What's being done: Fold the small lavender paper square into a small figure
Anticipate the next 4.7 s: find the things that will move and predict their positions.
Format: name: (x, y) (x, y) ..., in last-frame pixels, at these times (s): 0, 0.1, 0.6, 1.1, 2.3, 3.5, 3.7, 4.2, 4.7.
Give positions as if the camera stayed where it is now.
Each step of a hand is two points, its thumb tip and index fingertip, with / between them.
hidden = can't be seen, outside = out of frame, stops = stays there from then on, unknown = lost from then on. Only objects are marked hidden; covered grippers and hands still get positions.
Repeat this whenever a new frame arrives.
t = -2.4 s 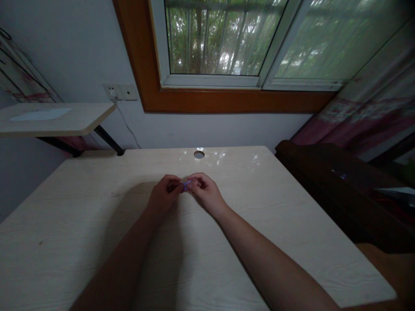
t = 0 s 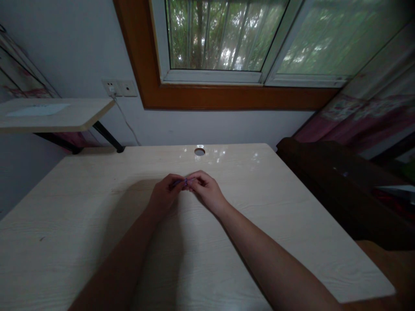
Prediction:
left hand: (184, 183)/(184, 181) (185, 185)/(184, 182) (184, 185)/(184, 184) (185, 183)/(182, 181) (189, 186)/(189, 189) (188, 186)/(188, 190) (188, 185)/(189, 190) (191, 189)/(190, 191) (190, 189)/(191, 191)

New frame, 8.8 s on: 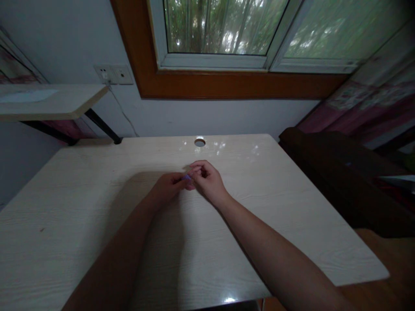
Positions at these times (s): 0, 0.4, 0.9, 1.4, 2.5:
left hand: (191, 181)/(192, 187) (189, 179)/(192, 184) (187, 175)/(189, 182) (185, 174)/(188, 182) (187, 175)/(185, 177)

